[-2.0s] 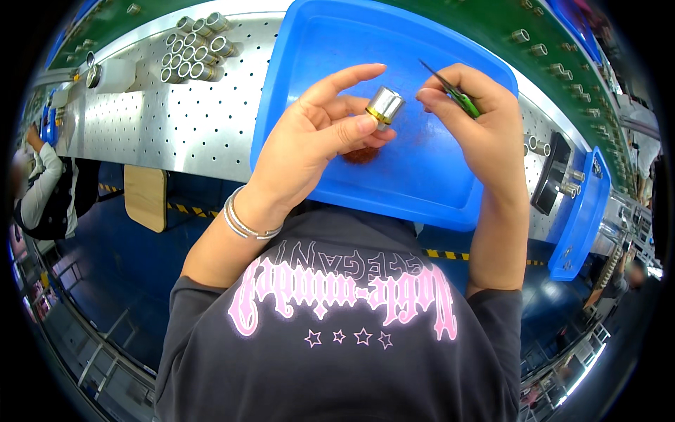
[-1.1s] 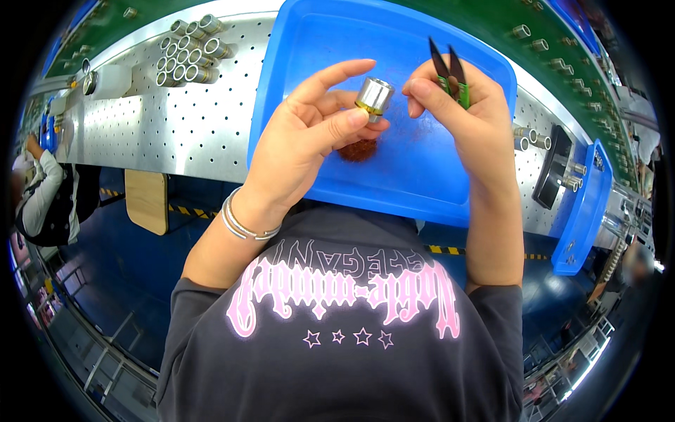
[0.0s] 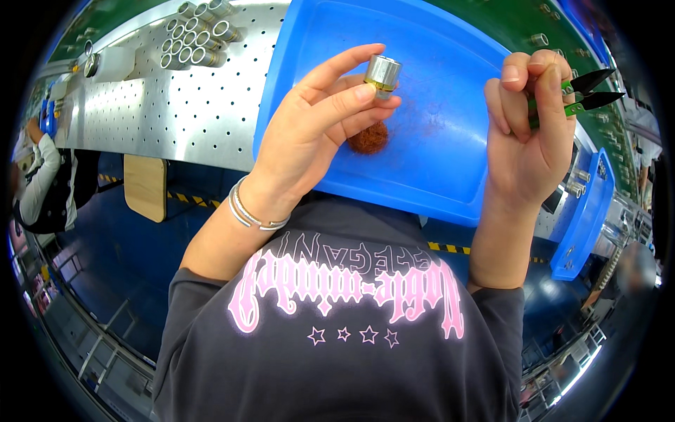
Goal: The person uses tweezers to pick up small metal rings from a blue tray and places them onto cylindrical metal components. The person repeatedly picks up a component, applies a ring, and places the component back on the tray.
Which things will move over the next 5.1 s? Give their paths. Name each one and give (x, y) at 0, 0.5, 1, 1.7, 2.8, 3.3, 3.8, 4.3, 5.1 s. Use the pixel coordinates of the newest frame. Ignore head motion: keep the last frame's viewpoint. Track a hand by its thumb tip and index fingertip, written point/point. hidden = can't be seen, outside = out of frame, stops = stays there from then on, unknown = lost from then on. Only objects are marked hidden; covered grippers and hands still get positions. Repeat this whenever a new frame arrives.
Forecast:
green-handled snips: (572, 97) (582, 89) (515, 47) (431, 95) (442, 90) (451, 94) (472, 82) (432, 97) (442, 73)
metal cylinder with yellow band: (382, 75) (381, 77) (379, 80) (372, 68) (382, 73) (383, 77) (382, 79) (373, 67) (395, 87)
left hand: (365, 86)/(373, 49) (369, 88)/(376, 51) (372, 94)/(378, 59) (367, 81)/(366, 45) (366, 74)/(379, 50) (383, 93)/(387, 55) (377, 90)/(386, 56) (380, 89)/(371, 41) (392, 117)/(392, 60)
right hand: (555, 80)/(534, 62) (558, 67)/(529, 54) (533, 25)/outside (413, 98)/(416, 85) (415, 87)/(420, 72) (422, 91)/(427, 75) (439, 76)/(451, 59) (414, 97)/(419, 84) (421, 70)/(418, 70)

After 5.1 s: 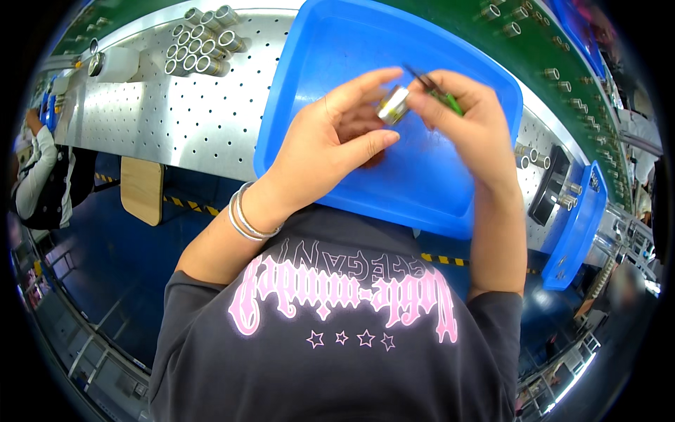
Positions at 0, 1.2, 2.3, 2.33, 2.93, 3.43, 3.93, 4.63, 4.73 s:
green-handled snips: (439, 93) (441, 80) (483, 98) (484, 98) (457, 112) (484, 115) (480, 111) (500, 73) (516, 83)
metal cylinder with yellow band: (231, 41) (392, 109) (385, 92) (385, 91) (414, 134) (398, 104) (396, 107) (405, 119) (398, 111)
left hand: (389, 135)/(391, 79) (377, 102)/(379, 75) (377, 97)/(387, 69) (377, 97)/(386, 67) (401, 140)/(409, 86) (386, 108)/(395, 76) (391, 118)/(399, 82) (395, 135)/(401, 87) (391, 128)/(397, 82)
right hand: (419, 90)/(416, 89) (405, 87)/(399, 80) (443, 97)/(435, 93) (444, 98)/(435, 94) (431, 120)/(429, 108) (441, 114)/(447, 113) (437, 115)/(439, 117) (479, 63)/(462, 64) (495, 70)/(478, 66)

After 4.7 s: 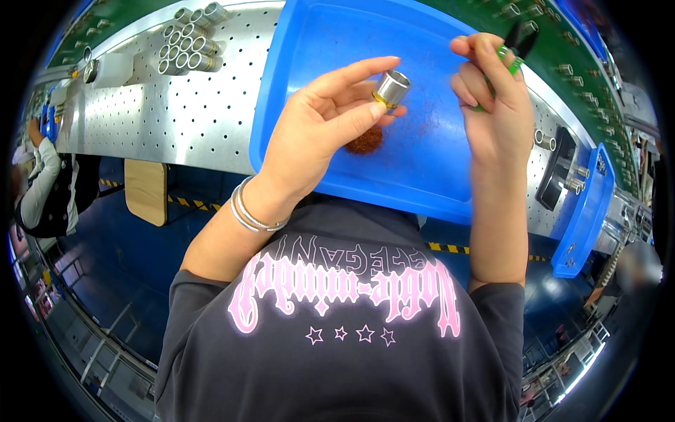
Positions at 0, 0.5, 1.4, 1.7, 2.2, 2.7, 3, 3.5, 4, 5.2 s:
green-handled snips: (512, 55) (577, 95) (426, 93) (428, 99) (431, 98) (436, 96) (444, 92) (438, 98) (470, 86) (433, 103)
metal cylinder with yellow band: (390, 91) (383, 87) (371, 70) (373, 73) (370, 76) (381, 79) (378, 82) (377, 83) (377, 74) (376, 76)
left hand: (384, 108)/(388, 63) (380, 103)/(386, 63) (368, 85)/(364, 46) (371, 90)/(367, 49) (367, 84)/(367, 51) (368, 82)/(378, 55) (360, 81)/(376, 57) (378, 99)/(382, 63) (374, 91)/(379, 54) (381, 98)/(371, 51)
right hand: (488, 43)/(470, 40) (547, 84)/(525, 65) (411, 95)/(413, 85) (415, 98)/(416, 88) (405, 100)/(414, 85) (412, 97)/(418, 80) (414, 92)/(419, 77) (415, 96)/(420, 84) (435, 86)/(448, 63) (416, 105)/(420, 91)

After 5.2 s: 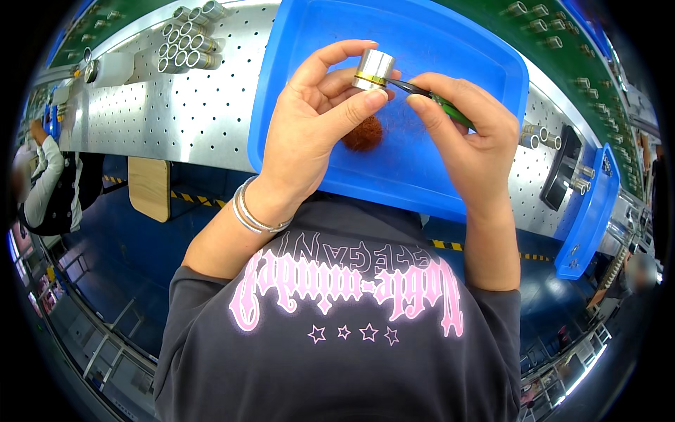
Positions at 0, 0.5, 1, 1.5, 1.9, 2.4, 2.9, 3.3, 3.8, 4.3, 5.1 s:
green-handled snips: (432, 98) (453, 56) outside outside (393, 69) (452, 91) (447, 113) (412, 142) (437, 145) (455, 140) (459, 135)
metal cylinder with yellow band: (373, 71) (404, 57) outside outside stops
metal cylinder with yellow band: (199, 60) (199, 60) (199, 60) (200, 65) (273, 61) (395, 100) (393, 114) (396, 112) (381, 110) (376, 111) (374, 99)
left hand: (378, 93)/(369, 45) (390, 119)/(383, 49) (282, 87)/(286, 74) (212, 69)/(205, 62) (283, 80)/(276, 66) (358, 98)/(359, 80) (380, 131)/(388, 85) (381, 130)/(387, 76) (375, 131)/(378, 78) (371, 129)/(374, 84) (366, 111)/(374, 73)
right hand: (415, 101)/(419, 86) (430, 52)/(425, 46) outside outside/(414, 3) (370, 65)/(354, 45) (419, 92)/(418, 88) (414, 114)/(410, 102) (400, 136)/(391, 114) (406, 129)/(408, 114) (409, 134)/(415, 129) (411, 121)/(414, 118)

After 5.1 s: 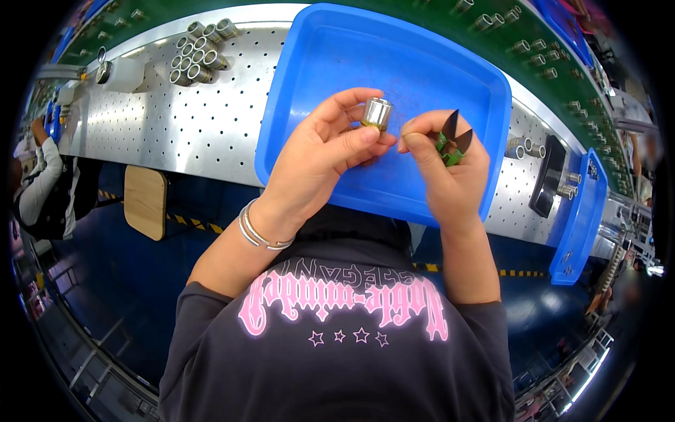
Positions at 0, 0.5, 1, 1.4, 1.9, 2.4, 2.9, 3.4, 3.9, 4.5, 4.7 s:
green-handled snips: (451, 143) (465, 147) (461, 121) (471, 129) (481, 84) (552, 148) (555, 147) (441, 123) (417, 133) (417, 138) (418, 139)
metal cylinder with yellow band: (376, 115) (383, 119) (390, 141) (384, 129) (391, 142) (372, 120) (375, 124) (366, 111) (368, 113) stops
left hand: (369, 125)/(374, 93) (373, 131)/(369, 86) (382, 149)/(387, 104) (380, 138)/(386, 102) (383, 155)/(384, 106) (365, 129)/(370, 96) (372, 141)/(375, 99) (362, 125)/(362, 89) (366, 129)/(364, 91) (368, 134)/(362, 92) (368, 135)/(364, 93)
right hand: (409, 134)/(411, 131) (421, 147)/(424, 129) (430, 133)/(434, 129) (427, 129)/(429, 129) (455, 80)/(448, 85) (524, 133)/(508, 117) (515, 132)/(496, 112) (425, 121)/(426, 97) (406, 139)/(410, 127) stops

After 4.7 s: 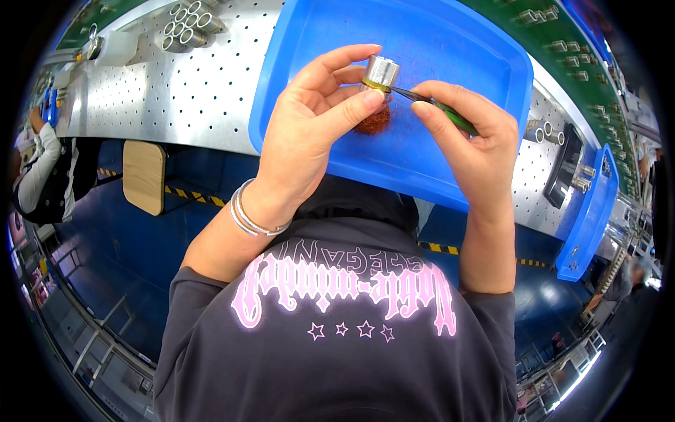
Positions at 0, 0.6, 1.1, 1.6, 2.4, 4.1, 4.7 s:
green-handled snips: (435, 104) (437, 97) (454, 97) (449, 105) (436, 102) outside outside
metal cylinder with yellow band: (380, 76) (377, 75) (386, 77) (388, 86) (379, 68) outside outside
left hand: (377, 95)/(373, 51) (371, 82)/(378, 53) (380, 89)/(384, 54) (387, 103)/(395, 63) (384, 89)/(379, 46) (290, 78)/(293, 63) (248, 85)/(257, 68)
right hand: (421, 107)/(423, 95) (409, 100)/(421, 90) (421, 94)/(429, 78) (427, 97)/(431, 86) (419, 104)/(425, 85) outside outside

